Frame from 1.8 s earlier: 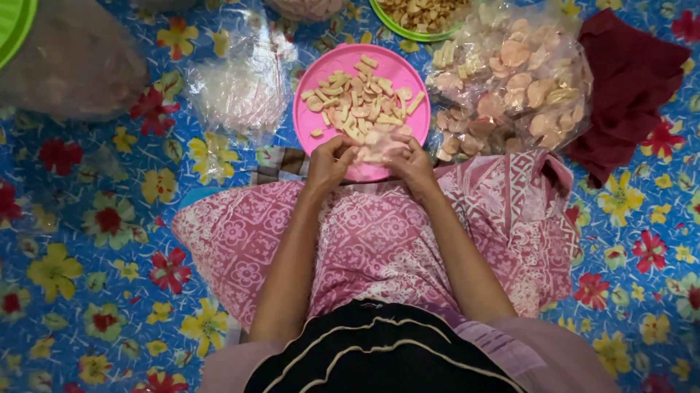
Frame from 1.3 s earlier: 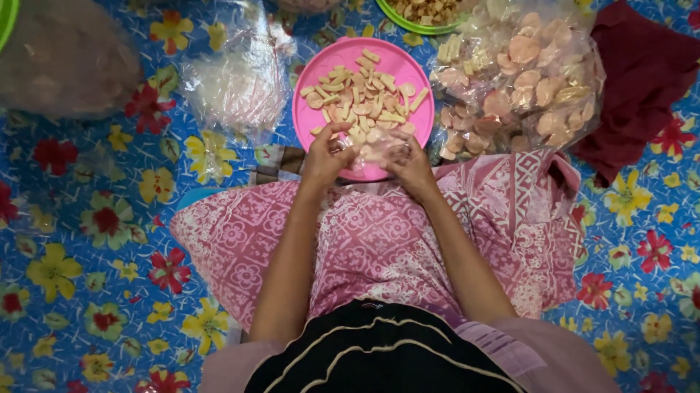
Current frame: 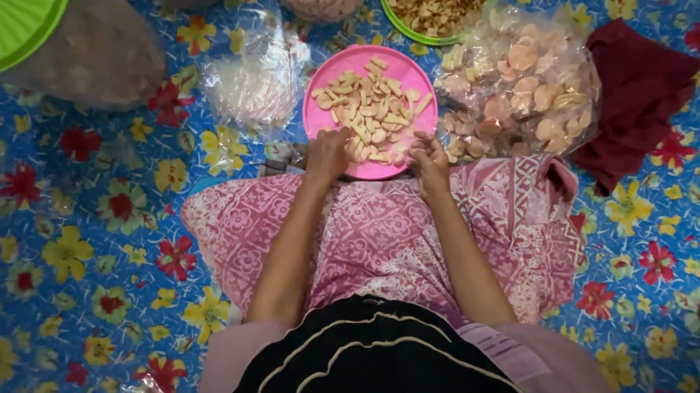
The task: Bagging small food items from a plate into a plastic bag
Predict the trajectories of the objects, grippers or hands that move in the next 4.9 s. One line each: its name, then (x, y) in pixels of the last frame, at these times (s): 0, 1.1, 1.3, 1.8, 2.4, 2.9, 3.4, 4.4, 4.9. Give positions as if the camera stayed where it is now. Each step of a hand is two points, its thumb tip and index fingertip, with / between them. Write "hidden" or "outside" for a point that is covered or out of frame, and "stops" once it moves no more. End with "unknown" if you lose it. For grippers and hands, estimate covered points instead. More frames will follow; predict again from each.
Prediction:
small clear plastic bag: (396, 150) (369, 144) (377, 151) (378, 148) (377, 158) (378, 155) (382, 149) (382, 149) (354, 117)
left hand: (348, 152)/(350, 137) (374, 146)/(362, 111) (380, 157)/(384, 132) (366, 146)/(360, 119) (384, 158)/(381, 154) (380, 152)/(380, 151) (376, 153)/(370, 151) (385, 162)/(384, 143) (354, 125)/(345, 112)
right hand: (408, 148)/(417, 133) (383, 153)/(383, 144) (384, 153)/(383, 145) (389, 154)/(389, 149) (381, 162)/(381, 158) (380, 160)/(381, 157) (389, 151)/(393, 148) (392, 162)/(383, 151) (410, 133)/(407, 121)

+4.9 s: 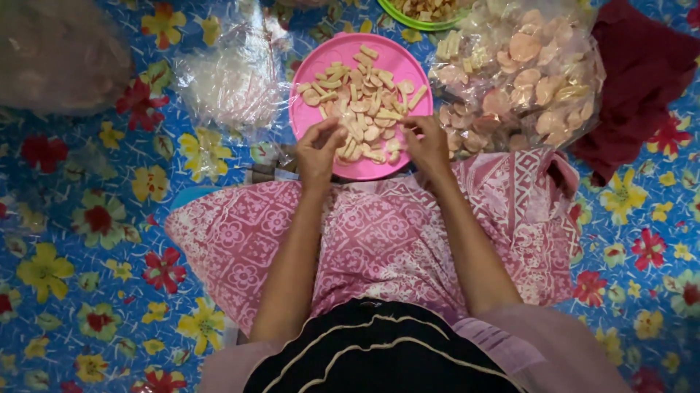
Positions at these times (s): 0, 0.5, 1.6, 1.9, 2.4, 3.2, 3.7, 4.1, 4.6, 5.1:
small clear plastic bag: (346, 122) (341, 120) (373, 143) (373, 148) (372, 146) (330, 120) (355, 136) (367, 147) (371, 147) (369, 141)
left hand: (346, 130)/(335, 117) (343, 126)/(330, 112) (368, 151)/(366, 136) (368, 156)/(368, 140) (375, 159)/(371, 137) (329, 124)/(315, 111) (352, 141)/(347, 121) (363, 157)/(362, 135) (366, 166)/(368, 138) (364, 155)/(356, 121)
right hand: (406, 134)/(402, 122) (374, 148)/(375, 129) (386, 142)/(391, 129) (380, 150)/(383, 139) (372, 156)/(376, 143) (354, 142)/(355, 128) (374, 153)/(377, 136) (383, 151)/(382, 141) (381, 152)/(379, 144) (379, 147)/(380, 138)

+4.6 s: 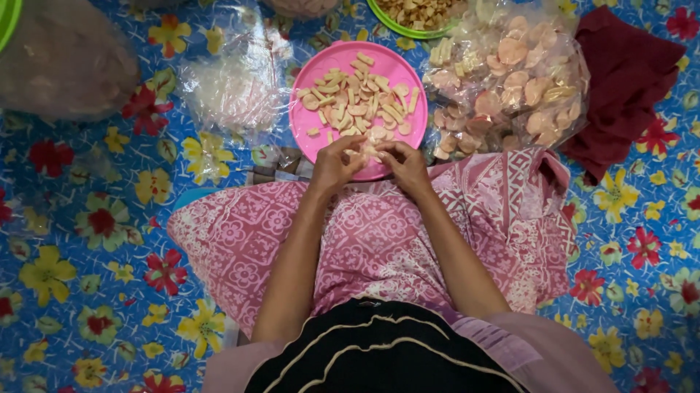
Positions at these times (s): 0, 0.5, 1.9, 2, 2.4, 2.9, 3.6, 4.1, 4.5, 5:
small clear plastic bag: (370, 147) (368, 141) (366, 155) (364, 158) (365, 155) (366, 142) (335, 123) (340, 127) (359, 143) (363, 145)
left hand: (365, 165)/(367, 138) (363, 155)/(356, 122) (365, 151)/(361, 147) (361, 151)/(361, 149) (366, 147)/(364, 142) (361, 144)/(351, 113) (328, 125)/(309, 103) (334, 129)/(320, 106) (350, 142)/(344, 118) (360, 145)/(346, 116)
right hand: (379, 152)/(378, 144) (378, 147)/(379, 138) (372, 153)/(374, 145) (370, 157)/(372, 148) (367, 159)/(370, 150) (373, 147)/(375, 141) (357, 142)/(357, 131) (354, 155)/(359, 149) (381, 147)/(385, 140) (378, 149)/(379, 142)

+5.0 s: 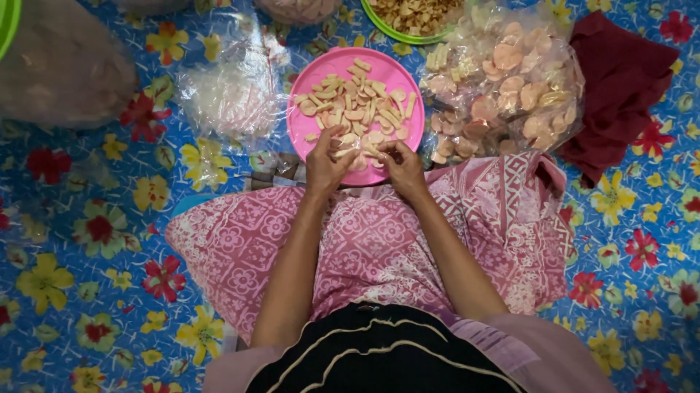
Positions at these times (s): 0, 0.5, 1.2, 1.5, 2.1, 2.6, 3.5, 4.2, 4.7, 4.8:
small clear plastic bag: (361, 151) (362, 152) (363, 153) (363, 157) (362, 165) (362, 167) (362, 161) (368, 153) stops
left hand: (358, 151)/(344, 123) (362, 160)/(355, 138) (362, 154)/(358, 145) (364, 157)/(361, 148) (364, 155)/(362, 153) (364, 154)/(363, 152) (361, 151)/(362, 148) (359, 160)/(357, 134) stops
right hand: (376, 154)/(376, 148) (374, 152)/(373, 145) (376, 148)/(373, 142) (378, 149)/(375, 146) (374, 159)/(371, 157) (375, 157)/(374, 153) (363, 164)/(367, 147) (373, 162)/(383, 143) (369, 162)/(375, 149) (370, 156)/(373, 148)

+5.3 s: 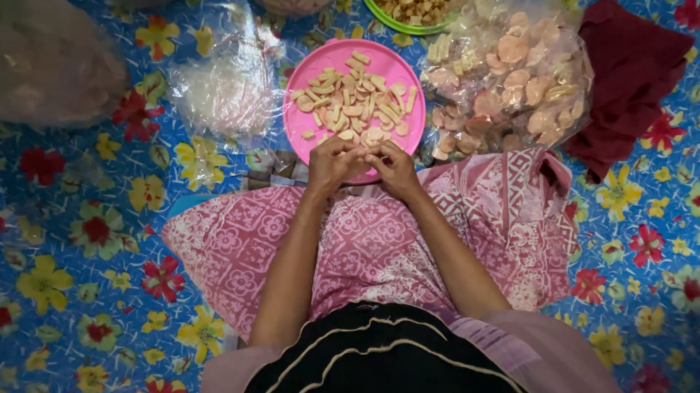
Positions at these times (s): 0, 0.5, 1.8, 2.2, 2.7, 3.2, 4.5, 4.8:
small clear plastic bag: (362, 156) (359, 153) (644, 63) (562, 59) hidden hidden hidden hidden
small clear plastic bag: hidden hidden hidden hidden hidden (262, 117) (364, 154) (364, 154)
left hand: (365, 152)/(362, 145) (355, 144)/(351, 145) (344, 144)/(347, 137) (338, 142)/(341, 135) (247, 136)/(244, 125) (292, 148)/(259, 131) (356, 163)/(352, 133) (355, 159)/(359, 141)
right hand: (365, 157)/(364, 154) (365, 154)/(369, 153) (652, 83)/(660, 78) (553, 80)/(553, 64) (372, 158)/(369, 152) (382, 147)/(378, 141) (377, 159)/(376, 153) (374, 158)/(373, 155)

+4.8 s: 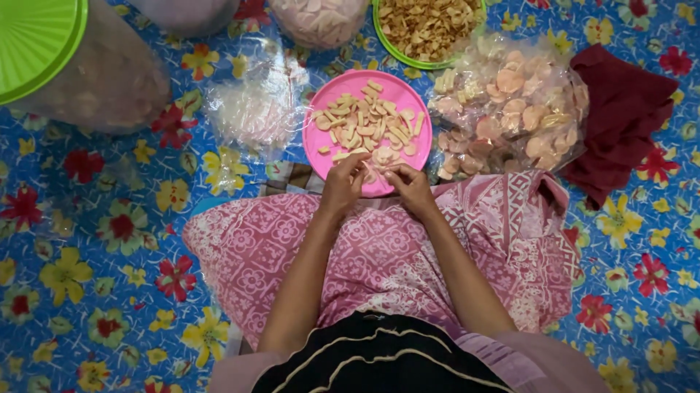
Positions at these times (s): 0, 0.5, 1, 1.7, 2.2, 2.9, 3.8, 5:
left hand: (367, 172)/(371, 155) (366, 162)/(365, 148) (384, 172)/(381, 167) (381, 174)/(376, 173) (372, 176)/(368, 177) (366, 166)/(369, 157) (375, 166)/(370, 152) (369, 167)/(362, 154)
right hand: (385, 173)/(384, 170) (382, 171)/(382, 169) (381, 175)/(381, 175) (379, 179)/(381, 179) (385, 173)/(390, 170) (394, 173)/(388, 172) (402, 164)/(398, 155) (392, 180)/(393, 167)

